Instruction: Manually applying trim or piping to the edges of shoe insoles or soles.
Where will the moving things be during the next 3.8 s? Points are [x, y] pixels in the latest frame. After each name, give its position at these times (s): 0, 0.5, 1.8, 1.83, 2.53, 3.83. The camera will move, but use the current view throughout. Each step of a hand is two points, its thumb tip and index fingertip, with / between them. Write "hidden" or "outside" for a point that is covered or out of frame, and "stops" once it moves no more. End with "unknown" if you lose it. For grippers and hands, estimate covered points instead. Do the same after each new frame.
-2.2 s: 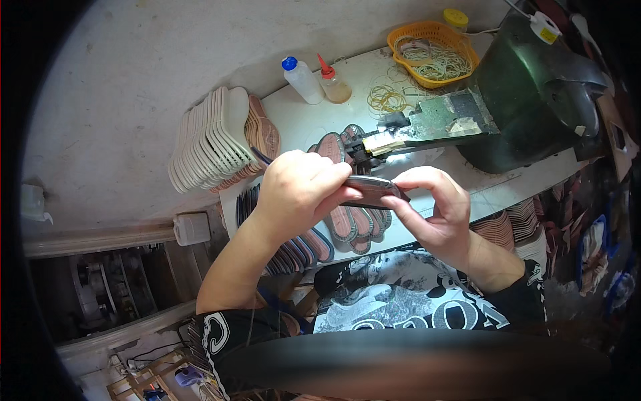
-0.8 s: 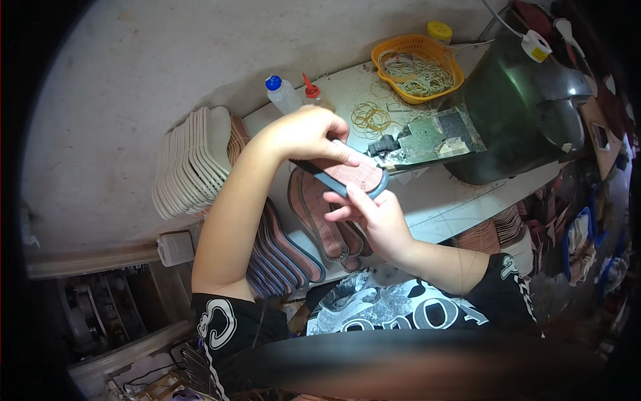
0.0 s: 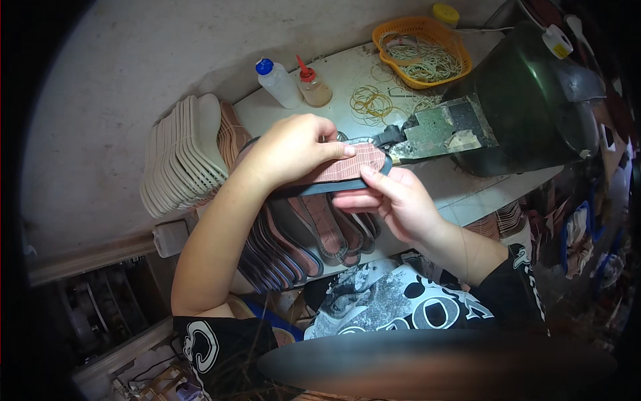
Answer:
pink insole with dark trim: [316, 168] [356, 217] [351, 162] [351, 162] [335, 157] [371, 176]
left hand: [352, 155]/[325, 156] [361, 156]/[346, 179] [349, 145]/[325, 125] [346, 141]/[319, 120] [348, 150]/[337, 136] [348, 156]/[330, 172]
right hand: [370, 166]/[345, 172] [380, 164]/[367, 175] [367, 207]/[356, 206] [367, 204]/[356, 204] [372, 166]/[350, 176] [410, 211]/[403, 213]

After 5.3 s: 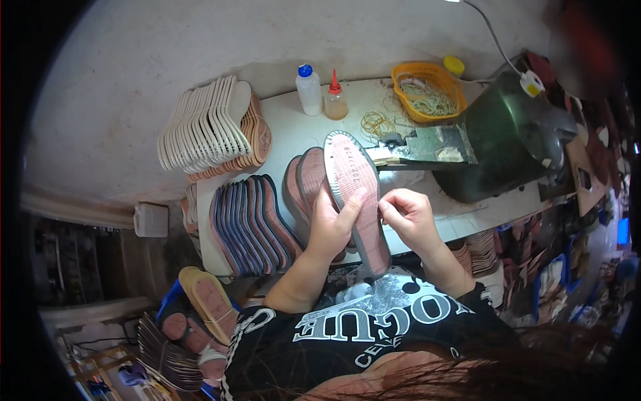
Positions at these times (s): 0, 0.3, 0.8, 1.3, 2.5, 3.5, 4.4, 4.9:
pink insole with dark trim: [359, 200] [360, 188] [382, 155] [315, 195] [300, 183] stops
pink insole with dark trim: hidden hidden hidden [219, 232] [370, 201] [369, 175] [357, 196] [369, 198]
left hand: [361, 193]/[357, 176] [347, 167]/[343, 153] [366, 124]/[353, 132] [301, 228]/[288, 224] [341, 173]/[347, 159] [340, 140]/[338, 145] [345, 170]/[348, 160] [332, 162]/[356, 157]
right hand: [381, 207]/[381, 210] [384, 232]/[369, 230] [403, 183]/[394, 195] [340, 235]/[345, 204] [389, 201]/[366, 183] [403, 156]/[386, 168] [377, 197]/[370, 200] [387, 206]/[381, 205]

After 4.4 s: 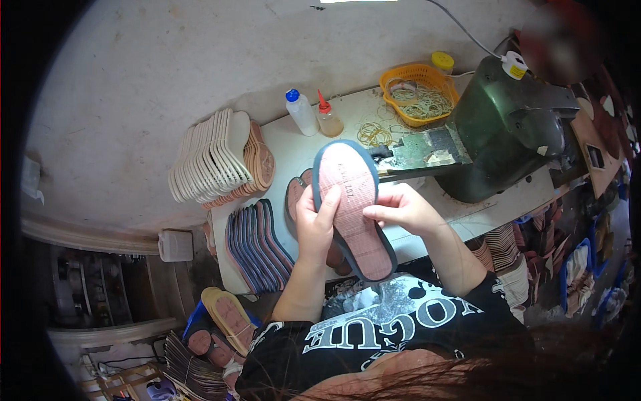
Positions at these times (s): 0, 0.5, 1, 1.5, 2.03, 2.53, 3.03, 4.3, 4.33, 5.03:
pink insole with dark trim: [354, 211] [365, 212] [354, 218] [352, 190] [360, 180] [348, 161] [345, 168] [331, 222] [338, 222] [359, 192]
left hand: [333, 189]/[337, 179] [317, 184]/[342, 175] [343, 194]/[342, 176] [334, 156]/[329, 145] [340, 141]/[337, 136] [337, 123]/[328, 124] [354, 158]/[350, 146] [353, 174]/[335, 189] [356, 173]/[338, 190] [346, 143]/[329, 162]
right hand: [366, 211]/[361, 214] [378, 220]/[372, 219] [373, 224]/[379, 235] [384, 205]/[387, 224] [388, 218]/[378, 230] [365, 196]/[349, 210] [363, 173]/[343, 191] [366, 171]/[355, 184] [367, 172]/[357, 184] [379, 197]/[371, 201]

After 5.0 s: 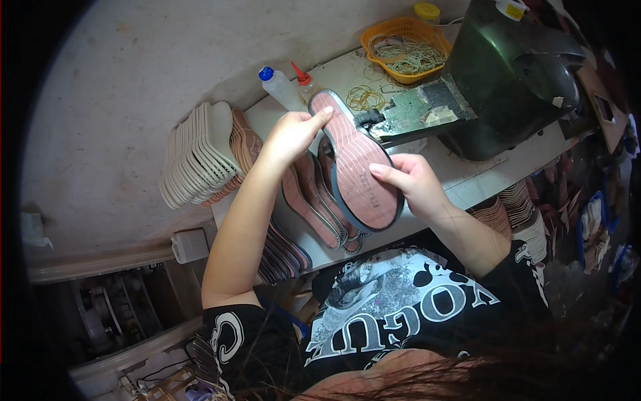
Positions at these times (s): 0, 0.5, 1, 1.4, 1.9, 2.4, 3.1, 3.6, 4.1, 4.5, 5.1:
pink insole with dark trim: [357, 163] [342, 147] [338, 141] [323, 135] [312, 166] [353, 185] [353, 154] [340, 178] [336, 196] [333, 186] [344, 135]
left hand: [332, 114]/[319, 136] [348, 142]/[335, 133] [343, 127]/[344, 102] [332, 133]/[326, 124] [328, 150]/[309, 152] [349, 148]/[336, 174] [333, 135]/[319, 154] [334, 168]/[331, 152] [338, 189]/[335, 180] [318, 165]/[310, 151] [333, 98]/[327, 108]
right hand: [376, 169]/[368, 174] [362, 174]/[356, 182] [353, 164]/[347, 173] [357, 149]/[344, 166] [360, 141]/[345, 159] [355, 195]/[350, 178] [387, 178]/[379, 191] [358, 203]/[367, 199] [368, 197]/[368, 199] [372, 199]/[363, 189] [375, 174]/[369, 180]

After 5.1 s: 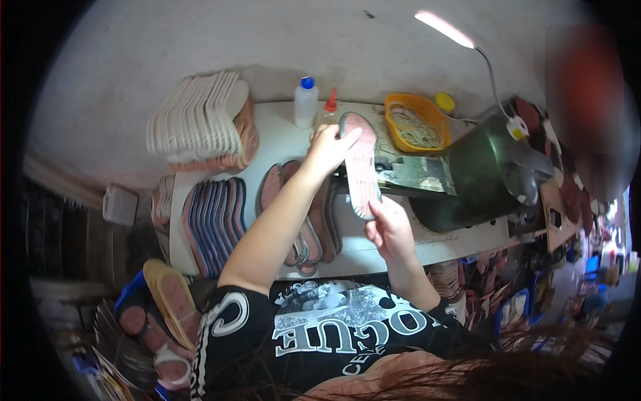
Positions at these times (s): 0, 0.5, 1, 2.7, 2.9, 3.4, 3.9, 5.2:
pink insole with dark trim: [361, 166] [287, 199] [283, 194] stops
pink insole with dark trim: [188, 223] [196, 223] [238, 198] [359, 200] [362, 198] [363, 192] [352, 219] [357, 173]
left hand: [357, 134]/[343, 139] [203, 228]/[188, 234] [247, 229]/[205, 201] [357, 178]/[349, 164] [353, 173]/[341, 163] [354, 157]/[343, 155] [351, 189]/[350, 172] [346, 133]/[342, 139]
right hand: [374, 207]/[364, 210] [314, 236]/[315, 217] [331, 242]/[322, 234] [371, 205]/[366, 213] [370, 194]/[366, 202] [383, 181]/[383, 199] [367, 208]/[357, 209] [366, 204]/[347, 206]

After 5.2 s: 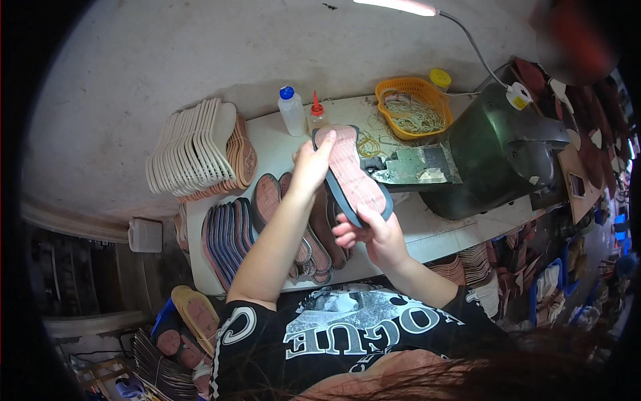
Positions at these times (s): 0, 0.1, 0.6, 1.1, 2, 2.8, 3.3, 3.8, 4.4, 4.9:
pink insole with dark trim: [350, 176] [348, 171] [332, 170] [312, 181] [363, 213] [341, 181] [340, 179] [327, 178] [341, 219] [354, 205]
left hand: [332, 136]/[332, 140] [333, 131]/[309, 132] [346, 174]/[342, 162] [348, 176]/[329, 174] [353, 168]/[332, 191] [343, 175]/[333, 163] [343, 178]/[355, 155] [336, 174]/[328, 163] [353, 183]/[328, 203] [345, 186]/[330, 197]
right hand: [361, 209]/[343, 213] [358, 198]/[339, 206] [357, 180]/[337, 192] [364, 177]/[343, 185] [377, 243]/[370, 239] [344, 223]/[336, 226] [353, 193]/[337, 202] [353, 186]/[336, 192] [349, 209]/[346, 211] [361, 212]/[355, 215]

